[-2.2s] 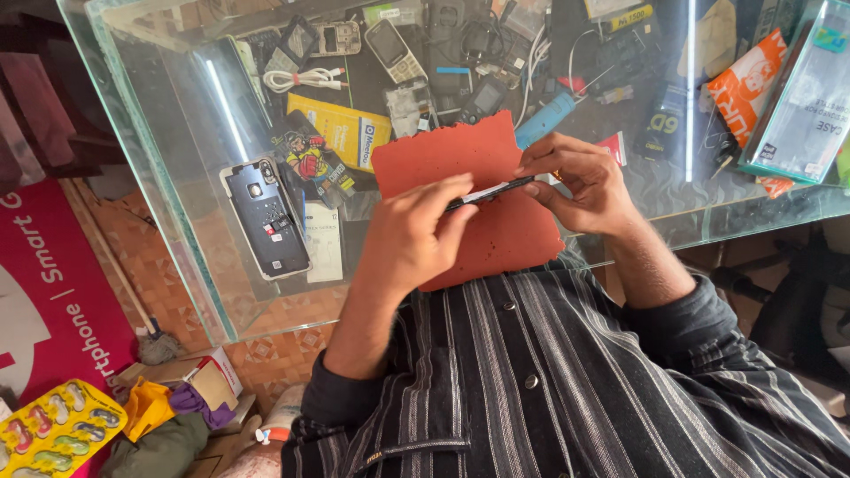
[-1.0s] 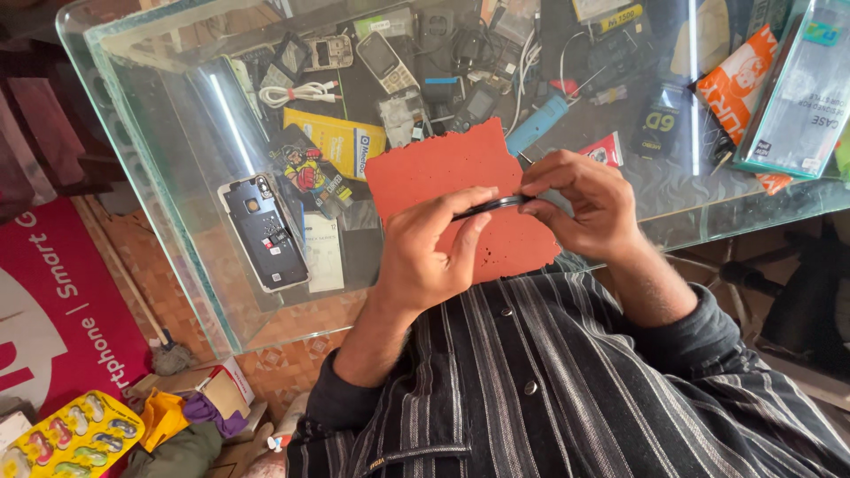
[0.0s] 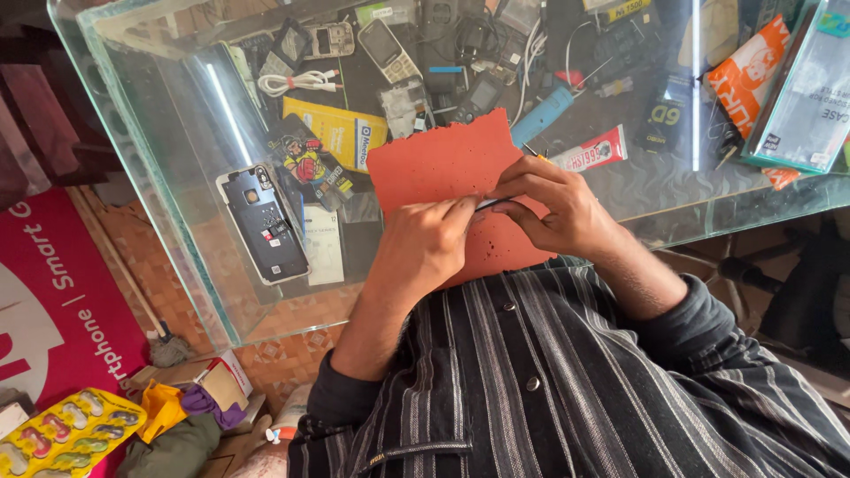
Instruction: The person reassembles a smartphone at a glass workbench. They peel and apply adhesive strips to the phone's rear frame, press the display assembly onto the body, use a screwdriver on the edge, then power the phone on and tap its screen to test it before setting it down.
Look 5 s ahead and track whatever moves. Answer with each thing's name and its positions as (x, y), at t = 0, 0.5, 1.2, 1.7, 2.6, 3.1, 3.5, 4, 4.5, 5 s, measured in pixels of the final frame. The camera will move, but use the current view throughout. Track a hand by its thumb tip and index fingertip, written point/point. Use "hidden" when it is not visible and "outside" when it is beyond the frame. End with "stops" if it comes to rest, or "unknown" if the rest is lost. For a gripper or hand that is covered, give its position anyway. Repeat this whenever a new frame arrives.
black smartphone: (486, 206) (482, 207) (485, 208) (485, 214) (456, 209) (452, 219) (465, 228) (479, 241) (481, 231) (491, 205)
left hand: (462, 218)/(473, 200) (459, 222)/(459, 207) (469, 226)/(463, 207) (473, 226)/(464, 216) (432, 217)/(434, 198) (446, 225)/(449, 208) (443, 238)/(443, 215) (448, 256)/(465, 226) (466, 241)/(463, 221) (467, 232)/(464, 203)
right hand: (499, 211)/(495, 195) (501, 218)/(492, 201) (508, 220)/(492, 198) (514, 209)/(510, 200) (489, 207)/(477, 190) (475, 224)/(476, 214) (494, 229)/(483, 211) (498, 238)/(495, 232) (488, 232)/(491, 216) (549, 183)/(540, 170)

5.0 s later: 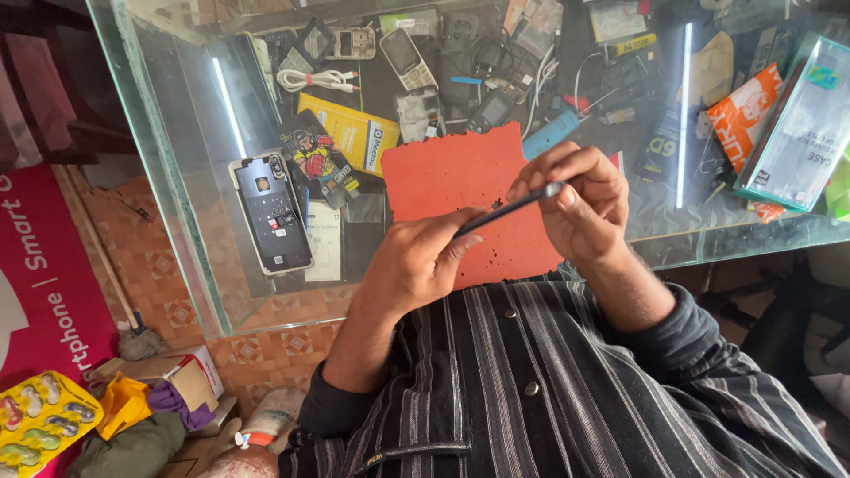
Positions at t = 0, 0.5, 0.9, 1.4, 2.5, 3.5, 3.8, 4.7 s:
black smartphone: (505, 211) (485, 209) (486, 213) (481, 235) (492, 245) (469, 189) (470, 188) (503, 241)
left hand: (478, 235)/(478, 208) (470, 224)/(465, 204) (438, 230)/(435, 209) (461, 241)/(460, 224) (441, 250)/(425, 233) (451, 203)/(461, 186) (452, 204)/(462, 191) (474, 264)/(474, 235)
right hand: (563, 194)/(555, 182) (505, 207)/(505, 198) (536, 204)/(537, 199) (500, 239)/(503, 223) (544, 226)/(547, 223) (516, 205)/(520, 175) (520, 206)/(524, 173) (549, 231)/(560, 214)

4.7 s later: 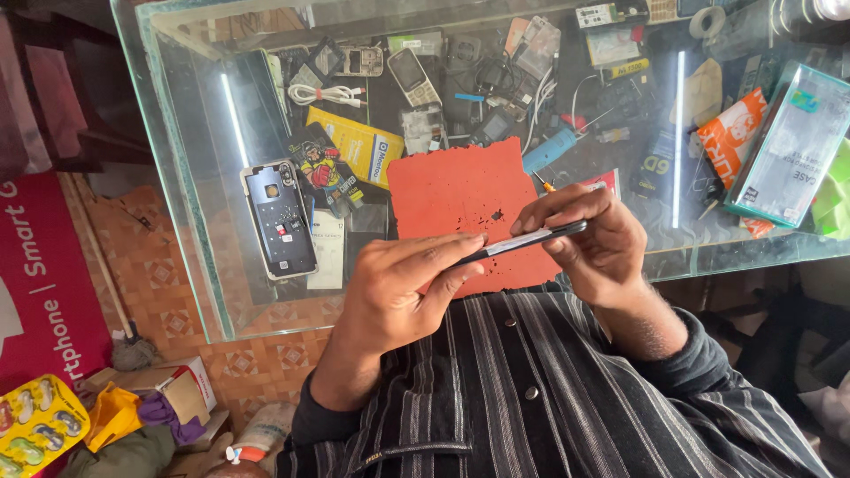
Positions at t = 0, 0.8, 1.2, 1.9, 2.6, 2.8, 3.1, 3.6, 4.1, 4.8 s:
black smartphone: (505, 246) (510, 249) (517, 238) (524, 246) (537, 244) (535, 244) (536, 235) (546, 239) (551, 242) (556, 238)
small white paper strip: (518, 242) (523, 238) (525, 236) hidden hidden hidden hidden hidden hidden (418, 201)
left hand: (477, 267)/(477, 238) (480, 264)/(505, 239) (487, 252)/(499, 232) (495, 257)/(498, 245) (521, 252)/(518, 245) (520, 247)/(518, 237) (526, 234)/(526, 222) (532, 242)/(531, 228) (532, 227)/(523, 219) (420, 178)/(433, 181)
right hand: (548, 238)/(559, 221) (527, 251)/(533, 243) (527, 257)/(531, 213) (538, 248)/(549, 227) (534, 263)/(542, 229) (535, 262)/(541, 231) (537, 250)/(545, 222) (547, 254)/(554, 230) (545, 254)/(558, 225) (607, 249)/(613, 227)

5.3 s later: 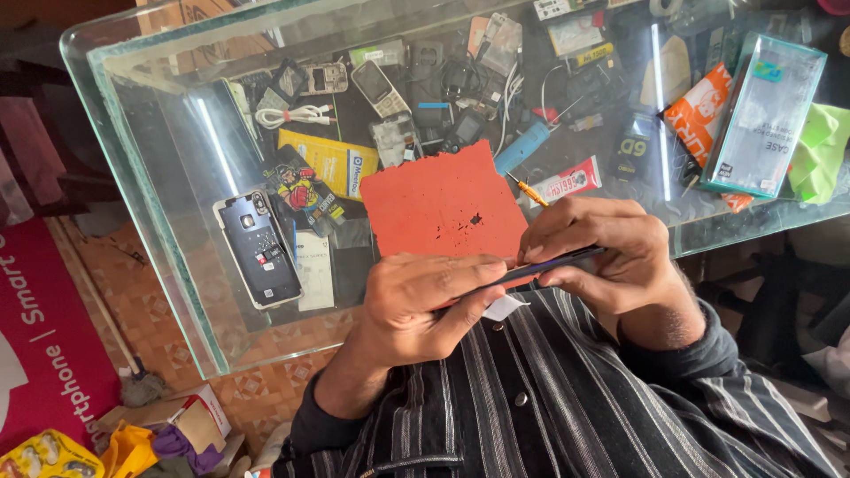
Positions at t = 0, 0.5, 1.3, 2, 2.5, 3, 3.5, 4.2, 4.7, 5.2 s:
black smartphone: (521, 272) (513, 261) (519, 258) (497, 266) (499, 268) (489, 235) (478, 230) (480, 228) (489, 227) (484, 222)
left hand: (494, 291)/(495, 267) (489, 279)/(491, 258) (470, 236)/(545, 241) (446, 214)/(535, 253) (447, 216)/(535, 233) (438, 212)/(516, 220) (428, 208)/(501, 211) (434, 205)/(500, 209) (445, 206)/(510, 213) (441, 215)/(492, 205)
right hand: (543, 282)/(541, 256) (532, 264)/(529, 248) (531, 225)/(521, 195) (563, 248)/(491, 173) (542, 261)/(490, 186) (558, 221)/(480, 145) (525, 226)/(467, 147) (502, 230)/(470, 147) (507, 225)/(488, 152) (475, 248)/(505, 131)

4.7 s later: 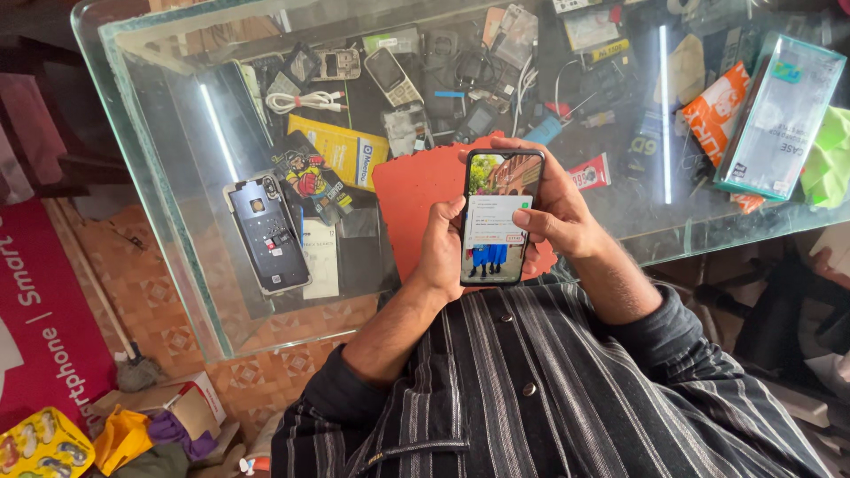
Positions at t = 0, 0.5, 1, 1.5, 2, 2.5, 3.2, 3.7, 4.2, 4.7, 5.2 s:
black smartphone: (501, 218) (495, 213) (493, 212) (499, 216) (495, 217) (496, 217) (497, 216) (495, 219) (476, 223) (495, 241) (513, 247)
left hand: (457, 195)/(521, 204) (452, 204)/(503, 196) (446, 197)/(499, 189) (457, 196)/(515, 196) (454, 195)/(516, 200) (452, 196)/(517, 201) (454, 205)/(516, 203) (455, 196)/(519, 204) (444, 185)/(500, 211) (461, 199)/(525, 233) (467, 211)/(541, 228)
right hand: (520, 216)/(504, 142) (486, 238)/(523, 120) (503, 220)/(513, 123) (509, 185)/(517, 145) (501, 215)/(508, 139) (506, 213)/(511, 139) (518, 205)/(514, 141) (523, 209)/(522, 146) (517, 222)/(506, 156) (540, 241)/(511, 165) (553, 234)/(511, 158)

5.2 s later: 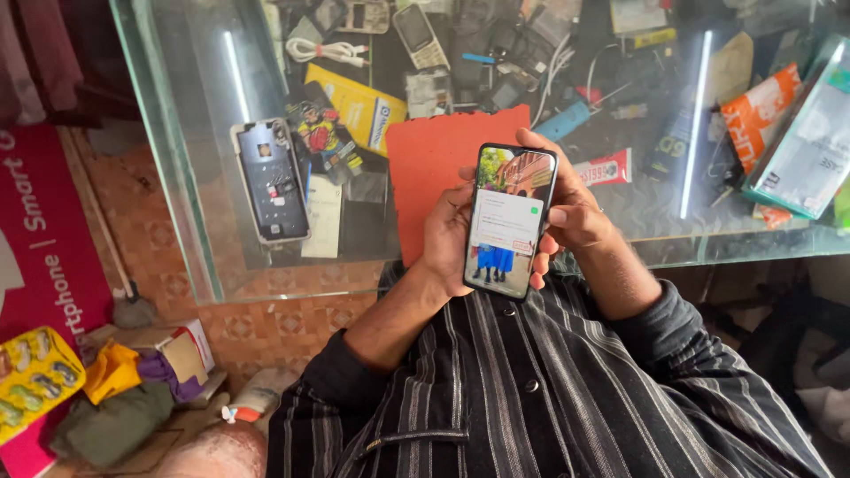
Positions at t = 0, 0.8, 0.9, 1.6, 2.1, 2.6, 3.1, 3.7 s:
black smartphone: (510, 222) (505, 218) (489, 197) (472, 189) (496, 172) (485, 170) (476, 163) (452, 162)
small black SIM card tray: (280, 189) (280, 189) (280, 189) (280, 189) (280, 189) (269, 181) (268, 182) (223, 185)
left hand: (469, 180)/(542, 206) (460, 185)/(525, 201) (445, 180)/(490, 170) (394, 199)/(390, 183) (239, 192)/(226, 168) (259, 185)/(251, 172) (262, 186)/(253, 182) (215, 201)/(209, 197)
right hand: (552, 212)/(522, 130) (570, 217)/(519, 130) (521, 220)/(501, 137) (510, 205)/(479, 187) (520, 171)/(515, 146) (508, 175)/(509, 138) (488, 176)/(491, 131) (255, 212)/(255, 200)

